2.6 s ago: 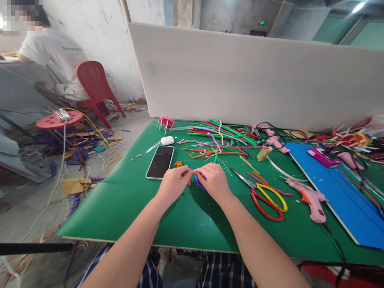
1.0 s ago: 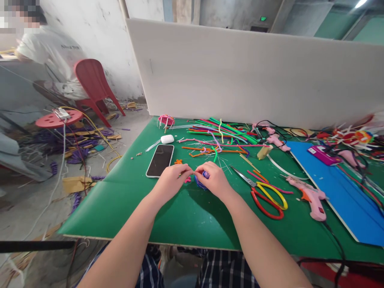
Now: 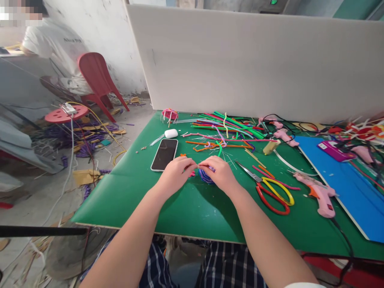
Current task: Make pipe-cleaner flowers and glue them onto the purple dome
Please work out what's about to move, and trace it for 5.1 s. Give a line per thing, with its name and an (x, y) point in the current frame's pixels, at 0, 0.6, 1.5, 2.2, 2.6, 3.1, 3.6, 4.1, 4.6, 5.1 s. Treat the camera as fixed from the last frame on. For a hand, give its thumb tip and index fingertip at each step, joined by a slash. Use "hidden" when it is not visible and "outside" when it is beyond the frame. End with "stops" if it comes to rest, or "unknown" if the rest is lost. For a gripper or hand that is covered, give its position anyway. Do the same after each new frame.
left hand: (196, 166)/(198, 170) (201, 166)/(201, 169) (197, 163)/(199, 165) (197, 164)/(199, 167) (200, 164)/(200, 167) (200, 167)/(200, 172) (198, 163)/(199, 168) (204, 162)/(203, 166) (197, 165)/(199, 168) (203, 161)/(202, 165)
right hand: (200, 167)/(198, 168) (205, 160)/(204, 162) (203, 162)/(201, 164) (200, 166)/(199, 166) (202, 161)/(203, 164) (204, 163)/(201, 162) (201, 163)/(201, 167) (205, 158)/(204, 159) (201, 165)/(200, 168) (204, 159)/(203, 161)

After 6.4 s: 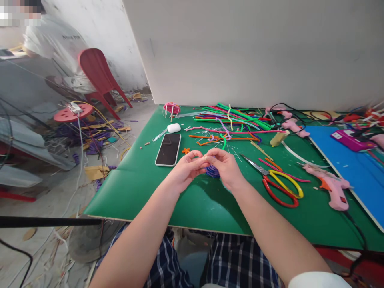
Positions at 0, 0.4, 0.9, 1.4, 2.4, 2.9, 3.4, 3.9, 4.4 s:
black smartphone in white case: (168, 150) (168, 150) (168, 150) (168, 150) (168, 150) (168, 150) (167, 144) (166, 145) (171, 140)
small beige disc: (206, 156) (205, 153) (203, 153) (204, 153) (202, 156) (203, 155) (242, 165) stops
left hand: (206, 160)/(202, 157) (205, 157)/(197, 155) (204, 155)/(199, 154) (204, 156)/(199, 154) (203, 156)/(199, 152) (203, 156)/(200, 153) (175, 150)/(167, 140) (173, 155)/(164, 140) (200, 140)/(201, 138)
right hand: (205, 157)/(206, 157) (205, 157)/(203, 154) (208, 157)/(200, 153) (207, 158)/(202, 153) (204, 159)/(198, 157) (203, 158)/(198, 158) (246, 163)/(240, 162) (222, 140)/(225, 139) (233, 137)/(233, 139)

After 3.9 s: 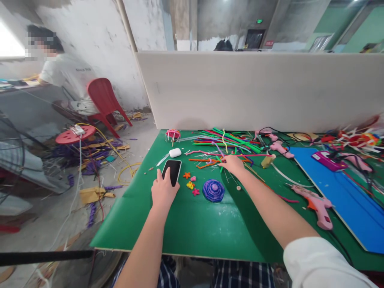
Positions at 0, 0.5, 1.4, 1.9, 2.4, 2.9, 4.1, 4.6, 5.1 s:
white earbud case: (175, 153) (175, 153) (182, 144) stops
long orange pipe cleaners: (217, 162) (217, 162) (217, 162) (217, 162) (217, 162) (219, 163) (218, 152) (224, 144) (222, 144)
bunch of short pipe-cleaner scraps: (209, 164) (209, 164) (209, 164) (209, 164) (209, 164) (209, 164) (218, 155) (215, 152) (202, 150)
left hand: (177, 181)/(169, 167) (200, 164)/(201, 162) (183, 148)/(182, 139) (195, 149)/(193, 148) (198, 152)/(198, 152) (202, 165)/(208, 163) (216, 154)/(215, 155) (212, 152)/(209, 153) (199, 152)/(196, 155)
right hand: (219, 164)/(222, 162) (229, 161)/(229, 162) (211, 164)/(210, 165) (216, 164)/(212, 161) (216, 160)/(212, 159) (226, 150)/(222, 148) (224, 157)/(221, 156) (238, 148)/(237, 148) (240, 149)/(239, 151)

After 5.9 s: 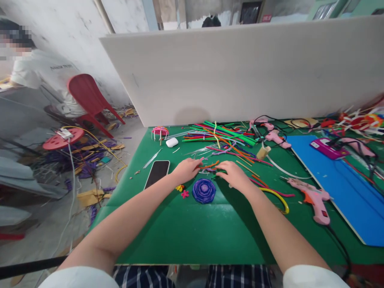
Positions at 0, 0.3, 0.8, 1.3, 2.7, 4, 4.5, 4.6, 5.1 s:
black smartphone in white case: (157, 175) (157, 175) (157, 175) (157, 175) (157, 177) (141, 201) (141, 201) (141, 201) (143, 192)
bunch of short pipe-cleaner scraps: (208, 168) (209, 168) (213, 169) (211, 170) (195, 174) (172, 179) (161, 172) (160, 171) (154, 170)
orange pipe-cleaner flower: (176, 177) (176, 177) (176, 177) (176, 177) (176, 177) hidden (162, 199) (162, 199) (172, 197)
yellow pipe-cleaner flower: (181, 188) (181, 188) (181, 188) (181, 188) (181, 188) (179, 196) stops
light pink pipe-cleaner flower: (182, 180) (182, 180) (182, 180) (182, 180) (182, 180) (173, 194) (173, 193) stops
left hand: (200, 168)/(202, 166) (201, 169)/(201, 162) (205, 168)/(203, 161) (202, 174)/(199, 165) (165, 178)/(159, 168) (176, 213)/(173, 197) (174, 212)/(176, 200) (173, 210)/(175, 198) (150, 197)/(140, 181)
right hand: (217, 174)/(215, 169) (233, 180)/(231, 172) (239, 185)/(241, 185) (228, 183)/(231, 172) (210, 180)/(205, 168) (179, 171)/(175, 168) (165, 163)/(163, 160) (163, 161)/(162, 159) (161, 180)/(158, 163)

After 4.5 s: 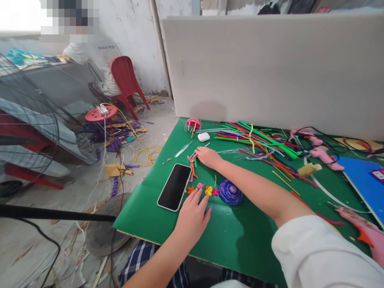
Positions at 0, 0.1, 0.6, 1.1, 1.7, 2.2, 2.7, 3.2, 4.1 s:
black smartphone in white case: (175, 187) (175, 187) (178, 179) (182, 193) (194, 177) (193, 185) stops
bunch of short pipe-cleaner scraps: (193, 164) (192, 162) (188, 161) (176, 157) (180, 153) (180, 153) (180, 153) (176, 153) (181, 151)
orange pipe-cleaner flower: (191, 190) (191, 190) (201, 191) stops
left hand: (209, 208)/(210, 195) (208, 205)/(209, 193) (184, 186)/(177, 168) (185, 202)/(183, 182) (201, 185)/(198, 169) (215, 175)/(214, 175) (205, 162)/(207, 163) (198, 153)/(197, 155) (211, 152)/(209, 154)
right hand: (198, 156)/(195, 153) (196, 154)/(193, 151) (193, 171)/(190, 154) (184, 162)/(184, 149) (217, 177)/(219, 179) (239, 172)/(240, 171) (243, 179)/(240, 179) (229, 167)/(229, 168) (235, 149)/(234, 151)

